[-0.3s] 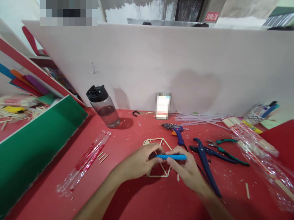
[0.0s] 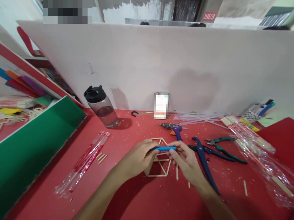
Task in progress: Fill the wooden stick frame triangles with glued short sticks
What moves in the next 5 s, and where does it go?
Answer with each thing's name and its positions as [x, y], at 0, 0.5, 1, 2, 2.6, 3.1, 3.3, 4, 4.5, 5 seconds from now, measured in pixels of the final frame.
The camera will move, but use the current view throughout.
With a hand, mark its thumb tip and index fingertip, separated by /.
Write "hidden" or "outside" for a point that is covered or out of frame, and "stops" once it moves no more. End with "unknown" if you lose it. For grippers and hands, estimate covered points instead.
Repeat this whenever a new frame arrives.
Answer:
blue marker pen: [164, 149] [149, 141] [130, 141] [127, 148] stops
dark blue cutting pliers: [202, 155] [202, 155] [202, 155] [202, 155] [202, 155] [202, 155] [202, 155] [203, 157] [211, 155] [168, 156]
thin wooden stick: [162, 160] [162, 160] [160, 160] [158, 160] [158, 160] [159, 168] [158, 173] [156, 149] [152, 142] [153, 144]
left hand: [160, 149]/[161, 154] [148, 140]/[146, 145] [128, 143]/[129, 145] [149, 160]/[152, 160] [149, 160]/[152, 159] [155, 169]/[159, 166] [156, 178]/[162, 178] [154, 158]/[158, 151] [148, 150]/[155, 143] [148, 153]/[158, 147]
right hand: [170, 150]/[167, 148] [164, 154]/[163, 148] [161, 161]/[159, 160] [163, 160]/[159, 162] [162, 159]/[160, 162] [166, 163]/[163, 167] [166, 164]/[165, 171] [200, 163]/[205, 149] [206, 158]/[203, 153] [175, 159]/[168, 158]

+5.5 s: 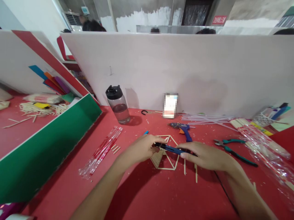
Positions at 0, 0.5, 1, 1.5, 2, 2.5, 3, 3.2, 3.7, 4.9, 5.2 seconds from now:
dark blue cutting pliers: [175, 150] [174, 149] [174, 149] [169, 145] [158, 137] [157, 136] [198, 138] [210, 151] [214, 157] stops
thin wooden stick: [166, 142] [166, 141] [166, 141] [162, 137] [153, 130] [152, 130] [149, 139] [148, 140] hidden hidden hidden
tiny wooden stick piece: hidden hidden hidden hidden hidden hidden hidden hidden [149, 134] [166, 143] [166, 143]
left hand: [155, 150]/[167, 146] [155, 148]/[167, 144] [156, 148]/[167, 144] [152, 144]/[164, 143] [147, 137]/[153, 138] [143, 138]/[153, 136] [136, 144]/[148, 142] [138, 147]/[147, 149] [146, 139]/[150, 137] [163, 145]/[165, 143] [162, 144]/[165, 142]
right hand: [180, 154]/[175, 153] [179, 154]/[173, 151] [178, 153]/[173, 152] [173, 147]/[172, 149] [159, 138]/[166, 139] [159, 137]/[167, 139] [196, 141]/[202, 143] [207, 150]/[215, 147] [209, 150]/[214, 147] [167, 145]/[168, 148] [167, 145]/[169, 148]

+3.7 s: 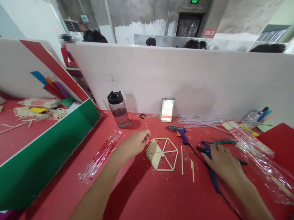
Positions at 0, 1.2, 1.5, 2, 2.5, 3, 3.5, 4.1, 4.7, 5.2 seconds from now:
tiny wooden stick piece: [148, 137] [164, 145] [164, 145] [164, 149] [164, 152] [162, 155] stops
left hand: [145, 142]/[149, 139] [161, 146]/[164, 145] [161, 146]/[163, 144] [162, 148]/[162, 148] [160, 152]/[161, 151] [158, 153]/[159, 153] stops
right hand: [204, 151]/[208, 147] [165, 147]/[166, 149] [166, 146]/[167, 150] [166, 150]/[165, 151] [166, 155]/[166, 158] [166, 157]/[164, 161] [165, 157]/[164, 162] [166, 156]/[166, 159] [167, 157]/[165, 160] [167, 158]/[166, 160]

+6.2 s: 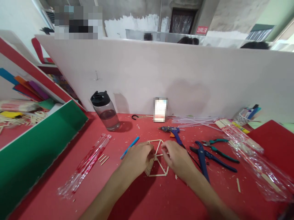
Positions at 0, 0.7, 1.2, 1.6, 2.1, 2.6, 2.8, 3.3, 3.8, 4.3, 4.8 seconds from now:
blue hot glue gun: [173, 131] [181, 126] [183, 146] [176, 164] [175, 166] [174, 166] [174, 166] [174, 167] [174, 168] [177, 165] [178, 165]
left hand: [151, 155]/[152, 158] [149, 165]/[148, 167] stops
right hand: [165, 150]/[164, 150] [176, 135]/[177, 136] [184, 160]/[184, 161] [173, 166]/[172, 166] [169, 168]/[174, 174] [169, 168]/[177, 174] [169, 168]/[177, 174] [170, 169]/[175, 174] [170, 170]/[175, 175] [173, 167]/[178, 173] [175, 167]/[180, 173]

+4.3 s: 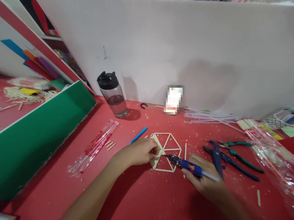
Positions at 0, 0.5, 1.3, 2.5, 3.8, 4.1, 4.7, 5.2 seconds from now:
blue hot glue gun: [187, 165] [189, 165] [189, 165] [189, 165] [193, 120] [186, 117] [180, 125] [180, 125]
left hand: [155, 158]/[155, 158] [155, 158]/[155, 158] [155, 158]/[155, 158] [154, 158]/[155, 158] [151, 154]/[151, 155] [150, 154]/[151, 155] [159, 151]/[160, 153] [160, 152]/[162, 151]
right hand: [183, 167]/[187, 174] [185, 167]/[190, 174] [184, 167]/[189, 173] [185, 166]/[186, 170] [186, 128]/[187, 129] [182, 125]/[181, 124] [173, 143]/[172, 138] [167, 152]/[165, 155]

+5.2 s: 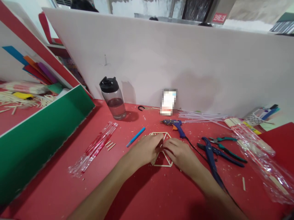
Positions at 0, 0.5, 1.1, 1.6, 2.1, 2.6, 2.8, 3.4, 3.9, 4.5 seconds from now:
left hand: [158, 148]/[160, 148] [154, 150]/[158, 153] [155, 153]/[158, 155] [156, 152]/[159, 153] [155, 152]/[157, 153] [155, 153]/[158, 154] [155, 152]/[157, 153] [151, 149]/[154, 149] stops
right hand: [164, 148]/[162, 151] [165, 150]/[164, 151] [171, 146]/[169, 147] [170, 149]/[168, 151] [170, 150]/[167, 152] [170, 150]/[166, 152] [169, 150]/[167, 152] [162, 153]/[160, 155] stops

